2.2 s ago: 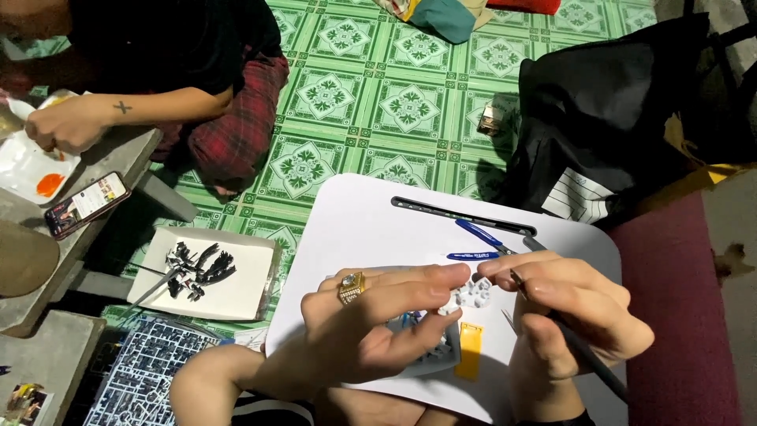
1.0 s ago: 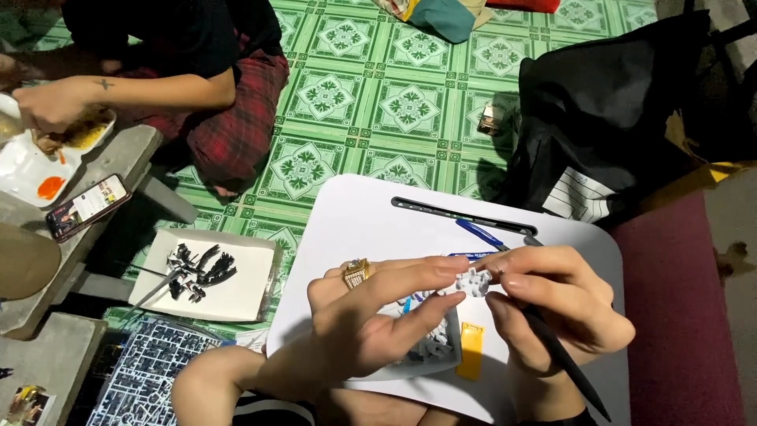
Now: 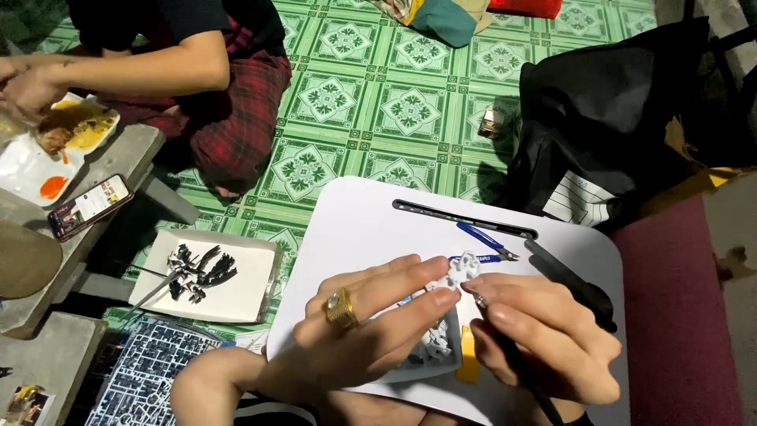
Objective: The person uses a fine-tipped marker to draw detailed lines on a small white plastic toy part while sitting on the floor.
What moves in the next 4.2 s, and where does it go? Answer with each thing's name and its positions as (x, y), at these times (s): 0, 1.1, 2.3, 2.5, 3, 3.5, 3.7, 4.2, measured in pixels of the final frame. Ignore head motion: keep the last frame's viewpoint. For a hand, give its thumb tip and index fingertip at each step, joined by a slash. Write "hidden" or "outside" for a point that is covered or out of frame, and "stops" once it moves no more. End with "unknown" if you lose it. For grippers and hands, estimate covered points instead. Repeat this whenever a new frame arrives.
black pen-shaped fine-tipped tool: (523, 369) (553, 364) (549, 370) (546, 367) (541, 368) (538, 368) (536, 369) (541, 374)
small knobbly white plastic part: (461, 271) (461, 271) (462, 287) (461, 285) stops
right hand: (474, 327)/(499, 309) (520, 327)/(523, 301) (495, 338)/(499, 315) (491, 334)/(497, 313) (489, 332)/(492, 311) (488, 330)/(491, 311) (485, 330)/(489, 311) (499, 343)/(496, 321)

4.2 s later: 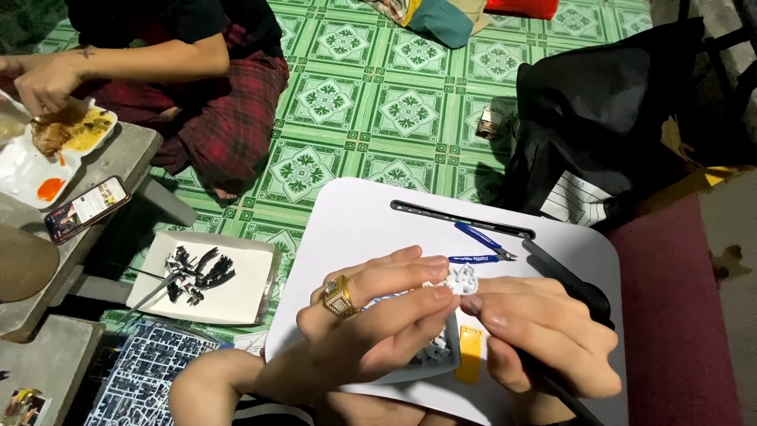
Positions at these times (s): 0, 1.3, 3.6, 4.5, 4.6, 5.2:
black pen-shaped fine-tipped tool: (539, 372) (546, 359) hidden hidden (720, 327) (561, 297)
small knobbly white plastic part: (461, 279) (469, 311) (472, 279) stops
left hand: (453, 305)/(441, 293) (462, 323)/(438, 297) (394, 207)/(405, 208) (440, 229)/(438, 230) (449, 248)/(452, 229) (467, 274)/(466, 246)
right hand: (497, 342)/(494, 319) (482, 334)/(507, 315) unknown

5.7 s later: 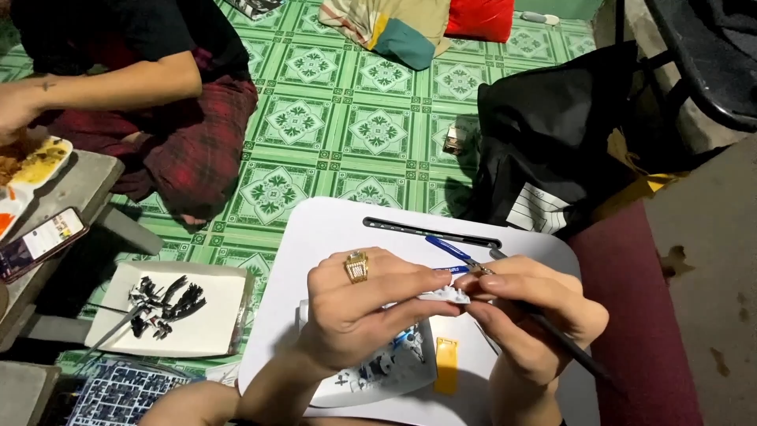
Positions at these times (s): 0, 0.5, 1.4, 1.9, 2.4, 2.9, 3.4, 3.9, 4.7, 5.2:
black pen-shaped fine-tipped tool: (551, 330) (549, 326) (550, 320) (542, 336) (532, 356) (530, 357) stops
small flat white plastic part: (447, 295) (459, 286) (456, 289) (455, 295) stops
left hand: (452, 311)/(446, 280) (452, 306)/(447, 285) (451, 302)/(438, 285) (443, 311)/(439, 290) (434, 315)/(431, 297) (435, 311)/(429, 291) (437, 306)/(429, 291) (435, 307)/(429, 292) stops
right hand: (471, 312)/(487, 282) (470, 303)/(481, 278) (486, 290)/(490, 266) (473, 310)/(485, 279) (483, 335)/(493, 310) (482, 339)/(481, 304) (485, 340)/(484, 308) stops

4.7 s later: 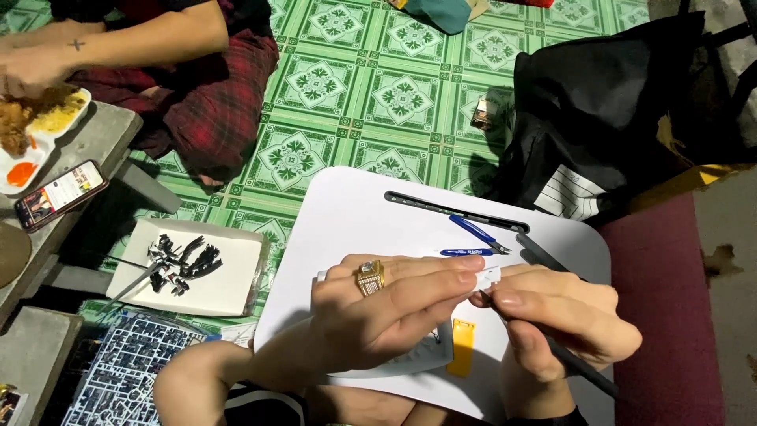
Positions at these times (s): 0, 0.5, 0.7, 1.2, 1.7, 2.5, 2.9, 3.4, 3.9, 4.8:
small flat white plastic part: (486, 278) (486, 279) (486, 279) (485, 279) (485, 280) (484, 292) (485, 289) (485, 289) (483, 283) (482, 303)
left hand: (462, 291)/(464, 275) (461, 291)/(464, 275) (459, 290)/(464, 273) (457, 292)/(464, 275) (460, 292)/(464, 275) (463, 304)/(465, 289) (462, 306)/(468, 287) (461, 308)/(467, 289) (465, 304)/(465, 285) (465, 316)/(460, 299)
right hand: (516, 327)/(510, 298) (516, 327)/(510, 298) (513, 327)/(509, 298) (511, 321)/(509, 295) (508, 324)/(508, 295) (516, 331)/(506, 309) (512, 332)/(507, 306) (512, 331)/(508, 308) (506, 320)/(505, 301) (514, 336)/(503, 321)

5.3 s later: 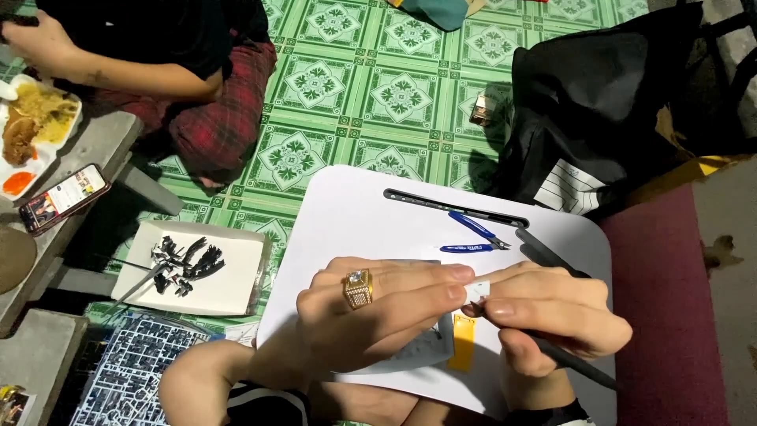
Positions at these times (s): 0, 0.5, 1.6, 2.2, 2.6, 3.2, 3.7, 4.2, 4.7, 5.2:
black pen-shaped fine-tipped tool: (552, 350) (550, 352) (550, 347) (552, 351) (559, 351) (563, 341) (564, 334) (555, 335) (564, 328) (547, 336)
left hand: (457, 306)/(455, 295) (456, 310)/(454, 295) (453, 309)/(451, 298) (455, 310)/(454, 295) (457, 314)/(455, 293) (457, 326)/(461, 315) (458, 322)/(462, 307) (461, 300)/(447, 276) (460, 307)/(445, 280) (462, 312)/(452, 281)
right hand: (503, 330)/(499, 308) (504, 328)/(501, 308) (504, 334)/(497, 312) (501, 329)/(495, 310) (522, 354)/(503, 327) (490, 310)/(508, 297) (493, 301)/(509, 288) (475, 314)/(502, 283) (523, 311)/(520, 274) (477, 307)/(504, 282)

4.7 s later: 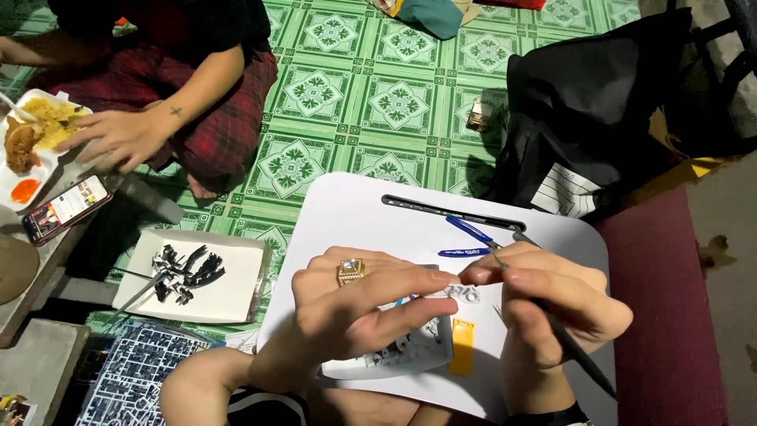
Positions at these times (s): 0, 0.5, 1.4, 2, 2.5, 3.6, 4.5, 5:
black pen-shaped fine-tipped tool: (556, 325) (540, 335) (549, 338) (542, 339) (576, 345) (557, 383) (556, 349) (553, 352)
left hand: (454, 307)/(438, 281) (456, 312)/(445, 281) (456, 305)/(452, 291) (452, 287)/(443, 264) (442, 293)/(445, 280) (444, 298)/(460, 279) (458, 291)/(457, 268) (452, 297)/(457, 277)
right hand: (516, 310)/(512, 274) (471, 308)/(496, 282) (488, 305)/(500, 286) (471, 302)/(494, 283) (546, 312)/(554, 277) (523, 360)/(521, 325) (502, 325)/(510, 291) (493, 330)/(504, 296)

